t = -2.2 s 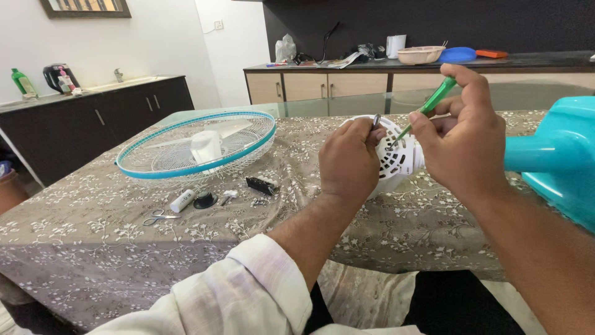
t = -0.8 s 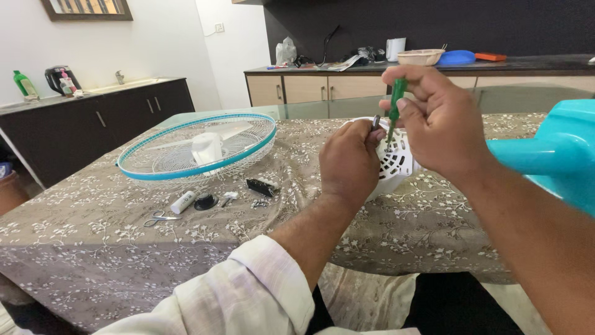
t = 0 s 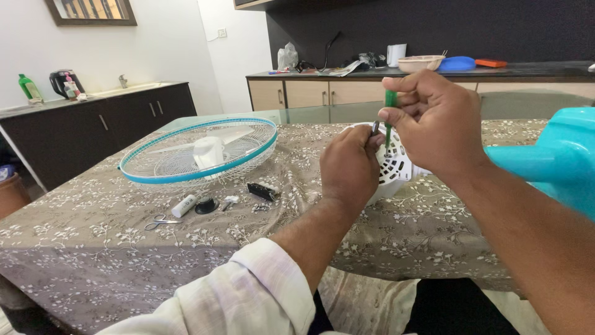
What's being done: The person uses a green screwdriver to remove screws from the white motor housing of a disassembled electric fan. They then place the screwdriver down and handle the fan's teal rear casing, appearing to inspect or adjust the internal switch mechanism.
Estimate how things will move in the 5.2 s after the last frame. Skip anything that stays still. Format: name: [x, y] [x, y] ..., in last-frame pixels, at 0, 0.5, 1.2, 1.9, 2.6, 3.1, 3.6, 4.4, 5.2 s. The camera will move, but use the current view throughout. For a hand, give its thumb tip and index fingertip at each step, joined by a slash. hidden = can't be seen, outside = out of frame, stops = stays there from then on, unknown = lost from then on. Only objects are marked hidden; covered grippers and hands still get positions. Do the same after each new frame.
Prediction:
green screwdriver: [390, 108] [400, 110] [406, 112] [396, 111] [405, 106] [389, 108] [406, 108] [419, 113] [470, 213]
left hand: [379, 134]/[373, 145] [380, 134]/[374, 140] [380, 133]/[374, 143] [381, 133]/[374, 142] [381, 126]/[376, 133] [379, 127]/[375, 133] [380, 127]/[374, 130] [381, 127]/[376, 132] [382, 130]/[370, 120]
right hand: [382, 110]/[390, 88] [390, 107]/[404, 88] [385, 114]/[411, 88] [390, 114]/[399, 89] [393, 102]/[416, 81] [384, 111]/[396, 87] [399, 104]/[417, 78] [411, 108]/[437, 91] [461, 189]/[461, 196]

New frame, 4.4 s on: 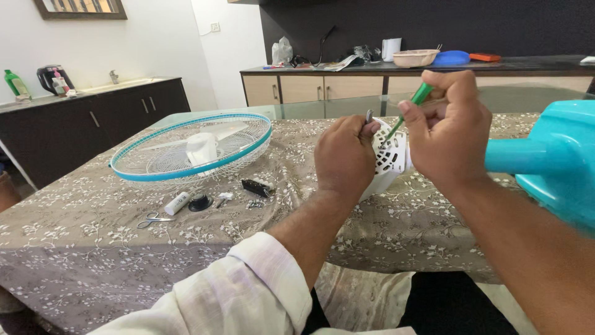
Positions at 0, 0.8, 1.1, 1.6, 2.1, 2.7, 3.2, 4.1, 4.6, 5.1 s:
green screwdriver: [412, 106] [463, 207] [444, 192] [451, 194] [485, 210] [495, 207] [499, 207] [497, 212] [490, 207] [443, 195]
teal fan body with white motor housing: [506, 155] [501, 156] [498, 156] [497, 161] [500, 160] [486, 157] [483, 154] stops
left hand: [374, 121]/[370, 126] [376, 124]/[363, 114] [377, 129]/[358, 104] [367, 172]/[371, 135] [366, 181]/[365, 164] [356, 206]/[357, 197] [347, 207]/[347, 188] [355, 168]/[363, 178] [361, 167]/[373, 172] [355, 154]/[367, 159]
right hand: [404, 102]/[430, 84] [454, 183]/[454, 190] [429, 200]/[433, 194] [433, 198]/[448, 201] [457, 189]/[457, 198] [459, 191]/[470, 196] [470, 186]/[468, 190] [473, 189]/[467, 185] [467, 190]/[457, 186] [431, 203]/[440, 194]

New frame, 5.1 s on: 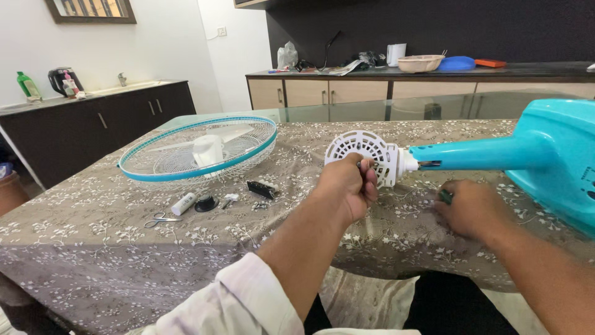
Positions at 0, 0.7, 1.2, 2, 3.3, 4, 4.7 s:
green screwdriver: [446, 196] [407, 171] [408, 163] [417, 175] [399, 197] [393, 193] [399, 199]
left hand: [359, 155]/[371, 160] [370, 162]/[375, 169] [371, 165]/[375, 171] [371, 171]/[380, 174] [370, 173]/[380, 177] [374, 179]/[382, 184] [376, 184]/[381, 191]
right hand: [434, 204]/[444, 196] [382, 169]/[391, 165] [381, 169]/[393, 171] [433, 158]/[425, 171] [404, 194]/[391, 202] [395, 193]/[387, 192] [397, 188]/[390, 193]

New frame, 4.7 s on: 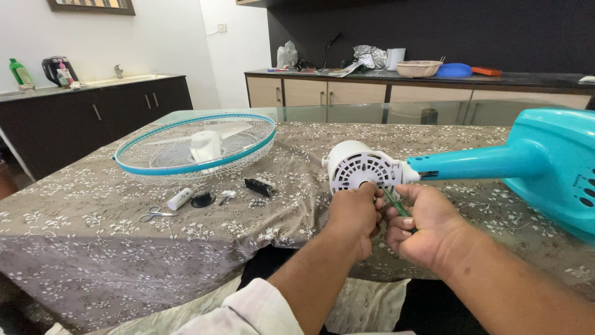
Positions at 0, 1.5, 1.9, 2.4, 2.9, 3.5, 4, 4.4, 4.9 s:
green screwdriver: [397, 205] [398, 208] [395, 207] [395, 216] [398, 208] [400, 215] [448, 195] [445, 198] [447, 200]
left hand: [375, 188]/[379, 196] [370, 189]/[380, 204] [373, 193]/[382, 207] [372, 192]/[379, 206] [370, 192]/[378, 208] [370, 192]/[378, 208] [374, 197]/[384, 209] [372, 195]/[380, 208] [370, 193]/[380, 206]
right hand: [396, 193]/[389, 198] [398, 199]/[389, 201] [398, 199]/[387, 205] [392, 201]/[389, 207] [396, 199]/[389, 200] [397, 198]/[397, 217] [433, 209]/[447, 214] [429, 213]/[437, 211] [436, 210]/[446, 208]

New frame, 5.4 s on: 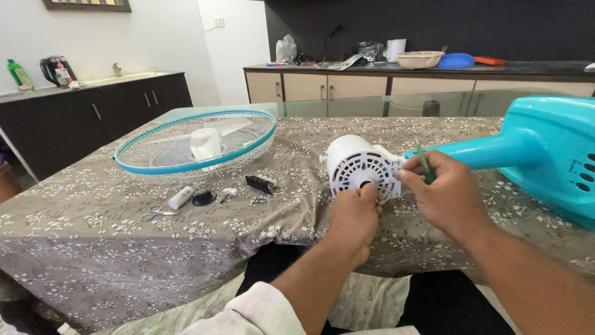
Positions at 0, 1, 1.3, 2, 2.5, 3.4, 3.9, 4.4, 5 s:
green screwdriver: [426, 166] [388, 166] [387, 166] [381, 167] stops
left hand: [374, 189]/[384, 203] [378, 194]/[386, 216] stops
right hand: [400, 175]/[405, 172] [369, 176]/[371, 175] [367, 177]/[371, 174] [365, 176]/[370, 178] [369, 172]/[373, 177] [366, 175]/[377, 180] [367, 172]/[379, 180] [365, 173]/[377, 182] [368, 180]/[380, 180]

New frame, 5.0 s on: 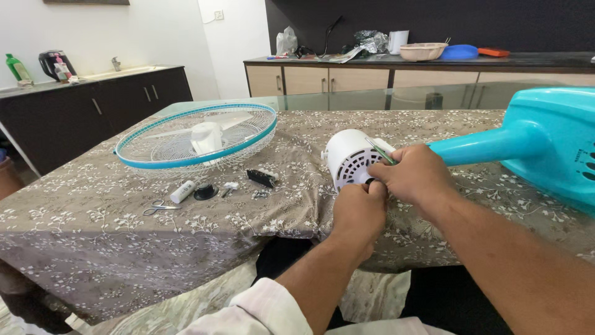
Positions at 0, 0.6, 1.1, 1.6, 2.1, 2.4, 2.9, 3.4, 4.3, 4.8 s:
green screwdriver: [385, 154] [382, 155] [383, 153] [383, 152] [383, 153] [390, 153] [390, 154] [379, 154] [393, 144] [384, 142]
left hand: [380, 186]/[385, 205] [379, 186]/[385, 206] [380, 185]/[386, 206] [380, 187]/[387, 209] [381, 187]/[388, 207] [381, 188]/[388, 210] [381, 187]/[386, 210] [382, 188]/[389, 209] [375, 174]/[383, 190] [375, 174]/[381, 192]
right hand: [370, 171]/[382, 171] [368, 170]/[381, 171] [367, 168]/[383, 168] [366, 172]/[381, 172] [367, 174]/[378, 173] [367, 171]/[374, 167] [367, 166]/[374, 169] [367, 170]/[382, 170] [372, 157]/[374, 151] [371, 156]/[369, 149]

